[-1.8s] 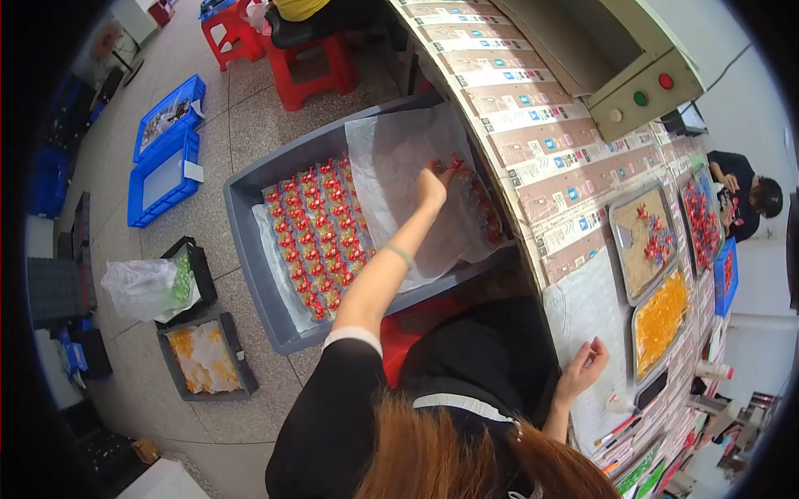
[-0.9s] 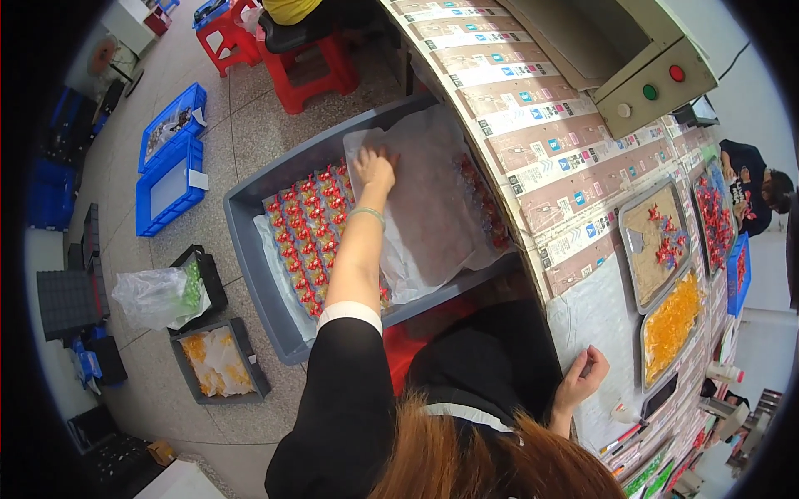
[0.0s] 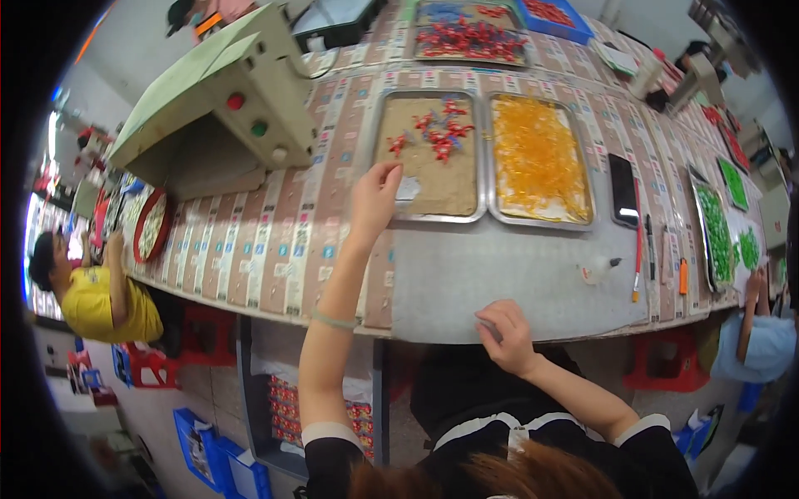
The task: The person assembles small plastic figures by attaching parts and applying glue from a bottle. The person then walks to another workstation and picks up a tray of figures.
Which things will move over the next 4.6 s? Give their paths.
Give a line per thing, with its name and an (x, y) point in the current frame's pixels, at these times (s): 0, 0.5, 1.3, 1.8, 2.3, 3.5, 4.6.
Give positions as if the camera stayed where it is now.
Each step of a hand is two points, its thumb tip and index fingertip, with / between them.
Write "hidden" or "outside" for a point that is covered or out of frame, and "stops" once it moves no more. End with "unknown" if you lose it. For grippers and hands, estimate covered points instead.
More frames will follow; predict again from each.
red toy figure with blue base: (442, 146) (424, 145) (435, 287) (473, 290) (505, 312) (512, 325) (510, 329)
translucent yellow plastic ribbon part: hidden hidden (537, 210) (543, 213) (525, 298) (514, 315) (511, 324)
white glue bottle with dark nozzle: (595, 268) (591, 267) (611, 255) stops
left hand: (385, 168)/(390, 165) (435, 151)/(421, 147) (423, 283)/(429, 272) (471, 296)/(475, 275) (521, 325)/(502, 282) (531, 342)/(518, 294) (502, 323)/(513, 309)
right hand: (483, 326)/(483, 317) (578, 275)/(599, 256) (537, 215)/(543, 210) (545, 220)/(547, 217) (538, 309)/(532, 303) (526, 327)/(526, 318) (519, 336)/(527, 328)

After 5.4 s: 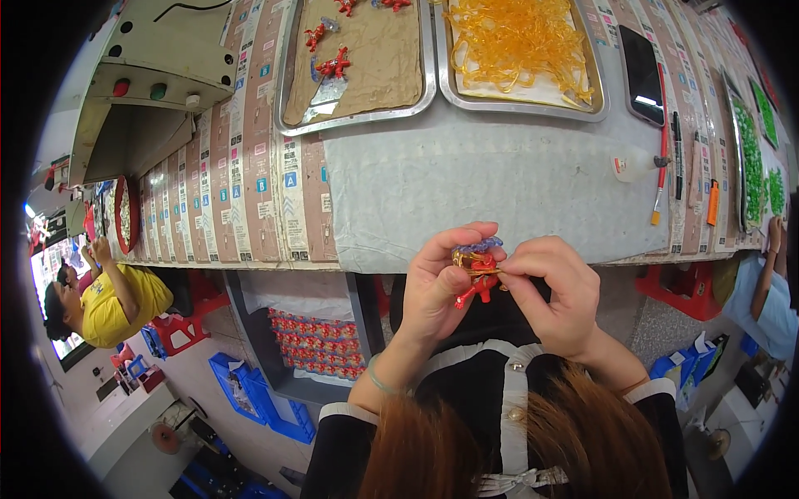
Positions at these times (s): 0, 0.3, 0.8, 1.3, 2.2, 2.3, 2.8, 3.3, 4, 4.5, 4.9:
red toy figure with blue base: (482, 269) (481, 265) (476, 266) (482, 249) (482, 235) (480, 231) (481, 224) (492, 247) (500, 272) (496, 269) (502, 224)
translucent yellow plastic ribbon part: (478, 262) (477, 252) (476, 252) (484, 237) (501, 230) (503, 224) (501, 219) (498, 249) (523, 262) (508, 268) (501, 208)
left hand: (451, 276)/(473, 234) (465, 256)/(480, 223) (460, 250)/(474, 219) (455, 222)/(478, 206) (488, 243)/(482, 221) (487, 237)/(483, 219) (490, 229)/(486, 220) (501, 254)/(496, 247) (495, 236)/(492, 258) (500, 247)/(494, 259) (466, 209)/(491, 182)
right hand: (509, 273)/(512, 264) (508, 265)/(508, 255) (504, 266)/(501, 256) (496, 262)/(498, 234) (515, 233)/(513, 222) (515, 228)/(515, 220) (513, 224)/(511, 209) (524, 247)/(512, 238) (542, 239)/(518, 237) (528, 259)/(518, 254) (520, 265)/(520, 255)

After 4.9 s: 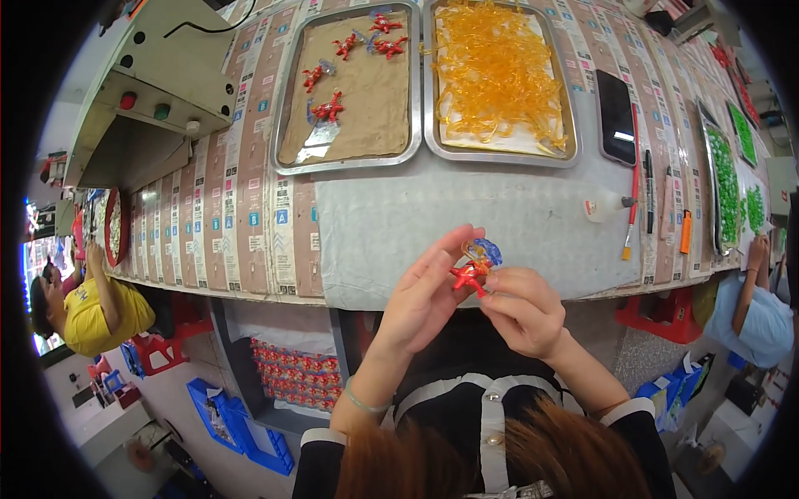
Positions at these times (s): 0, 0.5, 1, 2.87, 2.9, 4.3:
red toy figure with blue base: (474, 267) (485, 284) (483, 306) (457, 295) (457, 294) (438, 291)
translucent yellow plastic ribbon part: (473, 253) (485, 282) (488, 297) (465, 282) (465, 281) (454, 282)
white glue bottle with dark nozzle: (603, 207) (603, 207) (603, 207) (535, 310) (535, 311) (552, 305)
left hand: (441, 254)/(465, 228) (477, 297)/(478, 244) (484, 310)/(488, 279) (443, 302)/(445, 252) (443, 302)/(446, 252) (413, 275)/(428, 252)
right hand: (491, 304)/(490, 295) (504, 281)/(502, 262) (498, 297)/(499, 279) (519, 334)/(549, 289) (517, 335)/(548, 290) (545, 326)/(566, 285)

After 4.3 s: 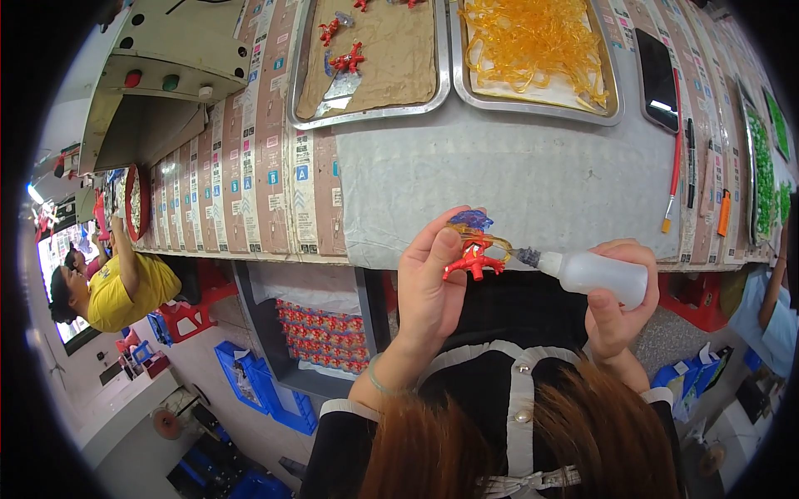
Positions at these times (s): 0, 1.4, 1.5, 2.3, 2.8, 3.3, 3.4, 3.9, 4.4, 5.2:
red toy figure with blue base: (472, 249) (467, 239) (468, 244) (504, 261) (512, 288) (530, 280) (528, 274) (527, 249) (523, 235) (466, 231)
translucent yellow plastic ribbon part: (489, 241) (487, 233) (489, 237) (505, 250) (505, 267) hidden hidden hidden hidden hidden
white glue bottle with dark nozzle: (597, 274) (627, 209) (618, 178) stops
left hand: (445, 231)/(462, 206) (434, 223)/(455, 202) (432, 226)/(457, 203) (475, 242)/(498, 220) (488, 276)/(508, 238) (512, 261)/(535, 237) (509, 250)/(532, 226) (505, 227)/(528, 209) (498, 215)/(521, 198) (441, 216)/(465, 198)
right hand: (588, 297)/(612, 253) (630, 232)/(643, 205) (609, 189)/(634, 172) (514, 275)/(522, 251) (513, 295)/(528, 276) (532, 296)/(549, 273) (532, 284)/(550, 265) (530, 258)/(543, 239) (526, 249)/(535, 226) (478, 253)/(493, 230)

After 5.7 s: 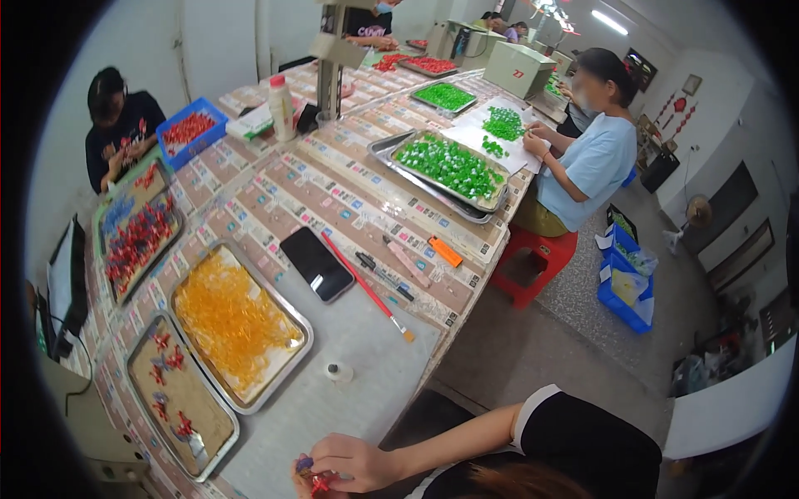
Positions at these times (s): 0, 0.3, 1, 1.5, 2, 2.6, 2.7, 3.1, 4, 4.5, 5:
red toy figure with blue base: (313, 477) (306, 476) (300, 465) (307, 475) (317, 476) (328, 471) (327, 476) (332, 475) (321, 467) (327, 471) (332, 477)
translucent yellow plastic ribbon part: hidden hidden hidden hidden hidden (332, 461) (331, 465) (335, 462) (312, 453) (313, 460) (316, 463)
white glue bottle with dark nozzle: (338, 372) (338, 372) (338, 372) (338, 372) (338, 372) (338, 372) (338, 372) (338, 372) (344, 357) (348, 438) (354, 443)
left hand: (295, 476)/(303, 459) (291, 477)/(301, 462) (304, 471)/(290, 458) (290, 476)/(302, 460) (297, 480)/(302, 457) (321, 471)/(312, 461) (323, 474)/(316, 464) (327, 469)/(326, 465) (306, 468)/(306, 460) (310, 473)/(313, 471) (315, 477)/(316, 475)
right hand: (330, 481)/(320, 470) (320, 478)/(306, 466) (313, 470)/(302, 458) (325, 484)/(315, 471) (334, 485)/(327, 472) (339, 457)/(327, 449) (337, 460)/(329, 455) (340, 455)/(337, 454) (346, 366)/(345, 345) (356, 450)/(344, 425) (361, 447)/(354, 425)

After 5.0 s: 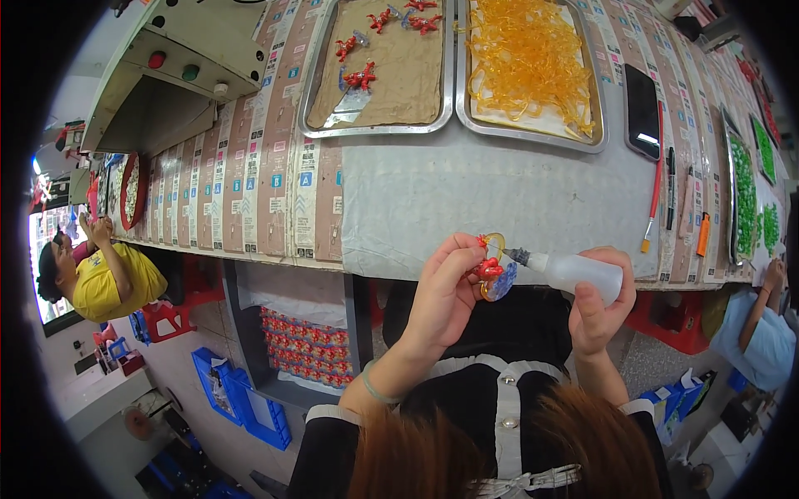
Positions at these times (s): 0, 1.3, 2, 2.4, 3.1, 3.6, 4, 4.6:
red toy figure with blue base: (492, 271) (492, 271) (490, 269) (501, 284) (497, 302) (495, 301) (496, 311) (497, 311)
translucent yellow plastic ribbon part: (497, 242) (498, 245) (503, 248) (522, 270) (518, 291) (515, 294) (516, 302) (518, 303)
white glue bottle with dark nozzle: (578, 274) (573, 281) (632, 208) stops
left hand: (474, 250)/(477, 251) (475, 251)/(477, 255) (481, 250)/(485, 241) (503, 268)/(507, 261) (510, 285)/(511, 281) (505, 283)/(507, 283) (509, 293)/(511, 292) (508, 294)/(510, 292)
right hand: (577, 285)/(592, 260) (559, 292)/(582, 266) (627, 212)/(644, 201) (542, 278)/(549, 262) (532, 286)/(536, 283) (529, 288)/(532, 286) (529, 297)/(535, 295) (530, 296)/(536, 294)

